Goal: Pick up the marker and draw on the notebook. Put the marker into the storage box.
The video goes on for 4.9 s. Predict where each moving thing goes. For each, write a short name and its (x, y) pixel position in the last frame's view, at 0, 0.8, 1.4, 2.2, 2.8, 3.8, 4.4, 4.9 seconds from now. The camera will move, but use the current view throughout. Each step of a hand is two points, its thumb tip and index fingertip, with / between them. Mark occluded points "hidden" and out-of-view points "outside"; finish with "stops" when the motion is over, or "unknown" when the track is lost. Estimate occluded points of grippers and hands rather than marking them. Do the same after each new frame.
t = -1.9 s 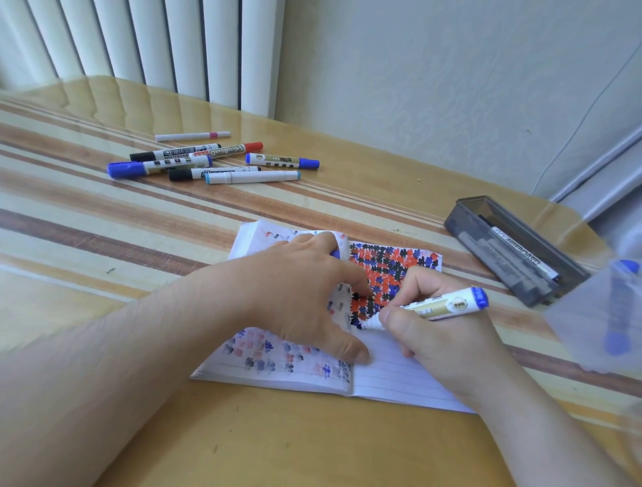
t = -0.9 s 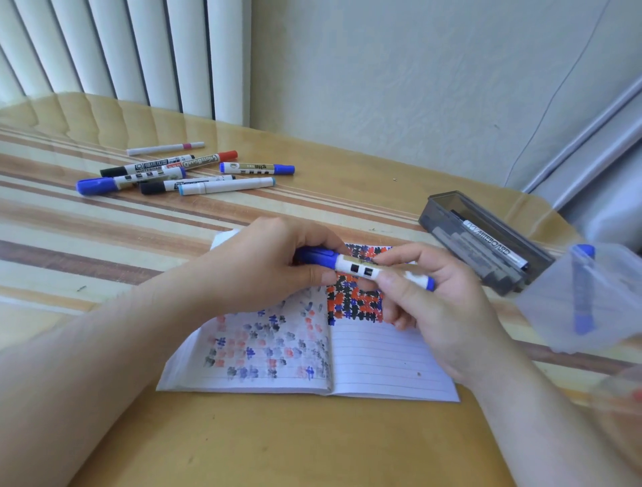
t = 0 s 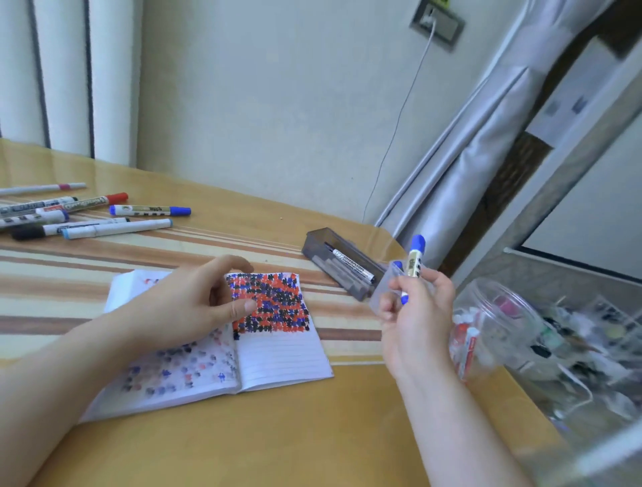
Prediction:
blue-capped marker with gold label: (412, 269) (405, 292) stops
white marker with light blue ends: (117, 228) (128, 226) (145, 246) (298, 289) (303, 292) (299, 310) stops
left hand: (254, 303)/(252, 275) (116, 247)/(121, 220) (145, 245)/(132, 235) (267, 295)/(269, 290) (275, 296)/(270, 305) (247, 352)/(251, 313) (248, 351)/(250, 311) (247, 341)/(255, 290)
right hand: (397, 285)/(417, 271) (265, 295)/(261, 260) (275, 290)/(275, 264) (277, 277)/(276, 278) (273, 284)/(279, 286) (254, 323)/(272, 324) stops

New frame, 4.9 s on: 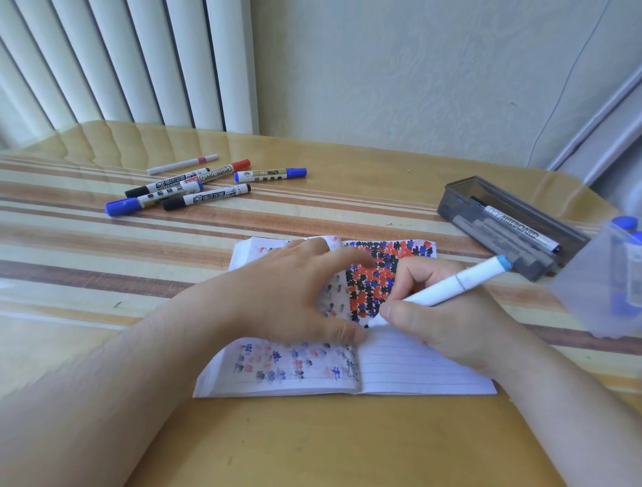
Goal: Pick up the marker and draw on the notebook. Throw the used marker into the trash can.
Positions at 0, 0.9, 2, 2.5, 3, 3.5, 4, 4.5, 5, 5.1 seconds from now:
white marker with light blue ends: (441, 290) (392, 262) outside hidden hidden hidden hidden hidden hidden hidden
black-capped whiteboard marker: (207, 196) (207, 196) (207, 196) (207, 196) (207, 196) (215, 193) (366, 211) (480, 289) (436, 301) (433, 300)
left hand: (367, 330)/(377, 263) (358, 282)/(360, 254) outside outside (565, 381)/(584, 381) (215, 206)/(218, 186) (343, 215)/(346, 207) (373, 286)/(366, 257) (349, 294)/(376, 297) (350, 294)/(376, 297)
right hand: (377, 308)/(402, 308) (397, 263)/(410, 261) outside outside (612, 452)/(619, 428) (357, 266)/(352, 267) (355, 233)/(351, 176) (425, 273)/(402, 274) (380, 311)/(396, 304) (379, 310)/(400, 309)

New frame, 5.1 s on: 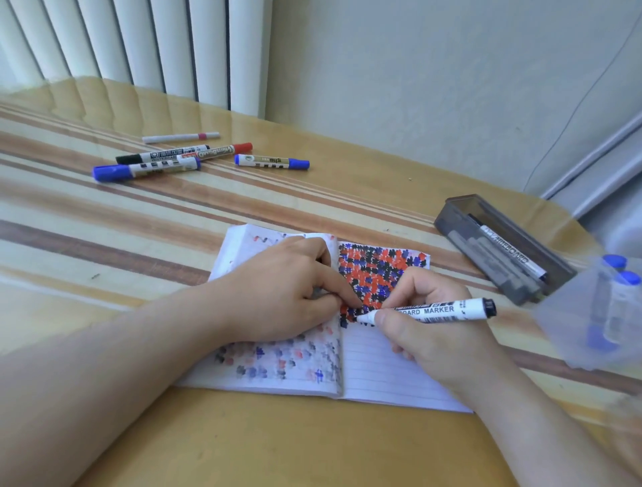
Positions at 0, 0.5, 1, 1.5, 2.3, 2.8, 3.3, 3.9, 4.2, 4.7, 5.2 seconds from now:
black-capped whiteboard marker: (427, 313) (417, 315) (424, 309) (425, 309) (393, 284) (384, 313) (410, 335) outside outside hidden hidden
left hand: (342, 296)/(368, 302) (344, 295)/(368, 300) (343, 295)/(366, 301) (327, 279)/(368, 269) (338, 285)/(349, 266) (387, 357)/(370, 310) (369, 321)/(369, 264) outside outside outside (286, 230)/(303, 227)
right hand: (371, 316)/(392, 318) (374, 322)/(393, 326) (376, 318)/(393, 322) (375, 321)/(395, 324) (408, 275)/(387, 271) (354, 310)/(376, 309) (369, 317)/(386, 311) outside outside outside (382, 305)/(372, 271)

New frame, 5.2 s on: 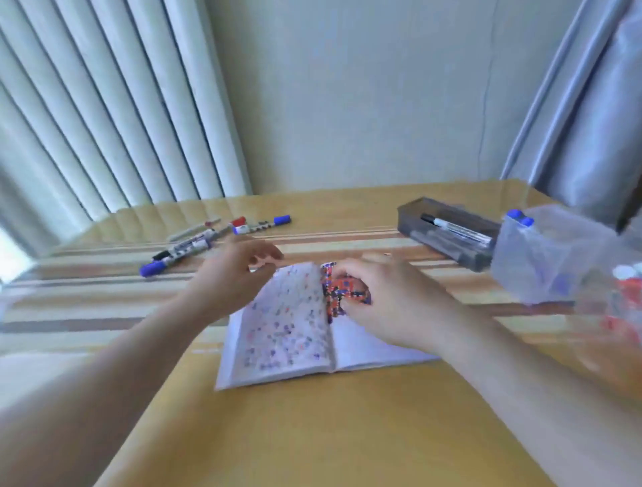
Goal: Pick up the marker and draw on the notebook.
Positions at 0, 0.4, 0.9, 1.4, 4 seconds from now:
blue-capped marker with gold label: (262, 225) (267, 222) (332, 225) (365, 254) (368, 290)
left hand: (273, 268)/(283, 262) (263, 222)/(267, 208) (324, 215)/(318, 215) (342, 272)/(342, 275) (337, 330)/(339, 296)
right hand: (343, 295)/(332, 276) (319, 280)/(320, 280) (322, 260)/(341, 202) (325, 250)/(323, 234) (341, 305)/(360, 308)

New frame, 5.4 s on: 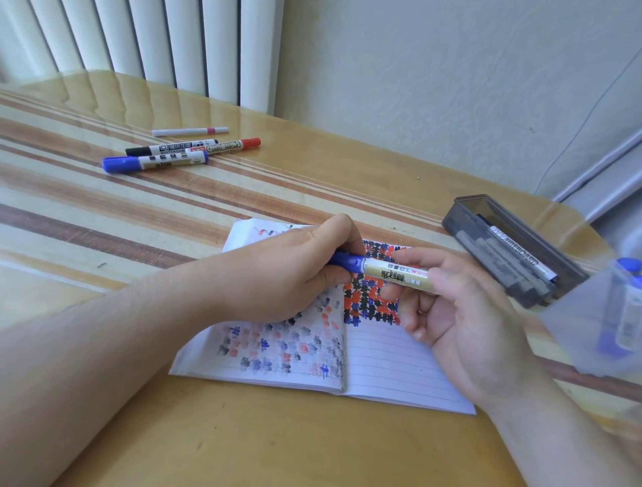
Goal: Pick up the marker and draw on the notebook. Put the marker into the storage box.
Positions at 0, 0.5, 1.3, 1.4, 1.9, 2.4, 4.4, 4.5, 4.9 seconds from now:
blue-capped marker with gold label: (396, 274) (386, 308) outside outside outside stops
blue-capped marker with red logo: (155, 161) (155, 161) (155, 161) (155, 161) (155, 161) (154, 149) hidden (440, 312) (435, 316)
left hand: (348, 269)/(355, 254) (386, 352)/(387, 295) (391, 356)/(422, 298) (391, 360)/(421, 314) (376, 339)/(397, 317) (162, 175)/(149, 152) (368, 353)/(370, 295) stops
right hand: (429, 277)/(395, 262) (366, 305)/(391, 302) outside outside (463, 301)/(478, 227) (351, 294)/(347, 266) unknown

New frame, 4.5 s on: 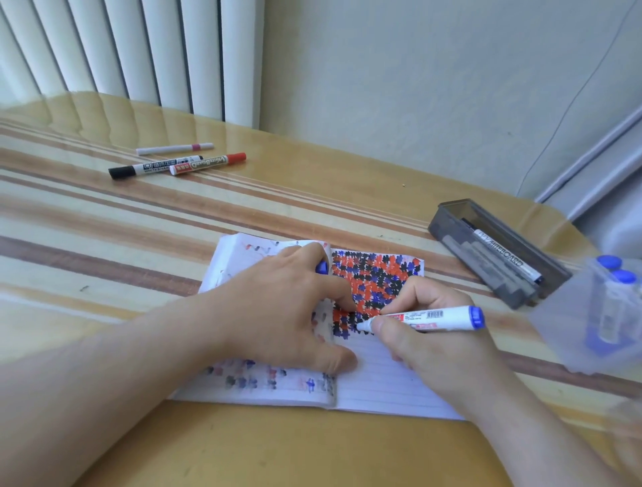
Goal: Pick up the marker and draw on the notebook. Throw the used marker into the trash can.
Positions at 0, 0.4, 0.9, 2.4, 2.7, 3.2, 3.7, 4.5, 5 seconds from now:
blue-capped marker with red logo: (422, 320) (418, 325) (416, 325) (384, 292) (396, 299) (389, 294) (393, 326) hidden outside
left hand: (357, 363)/(357, 304) (357, 360)/(357, 302) (355, 361)/(356, 301) (346, 296)/(357, 270) (349, 301)/(361, 279) (350, 297)/(359, 273) (375, 370)/(348, 320) outside outside
right hand: (372, 324)/(391, 326) (369, 328)/(395, 334) (366, 326)/(392, 331) (422, 291)/(402, 289) (424, 287)/(405, 290) (410, 284)/(396, 286) (365, 317)/(361, 301) outside outside

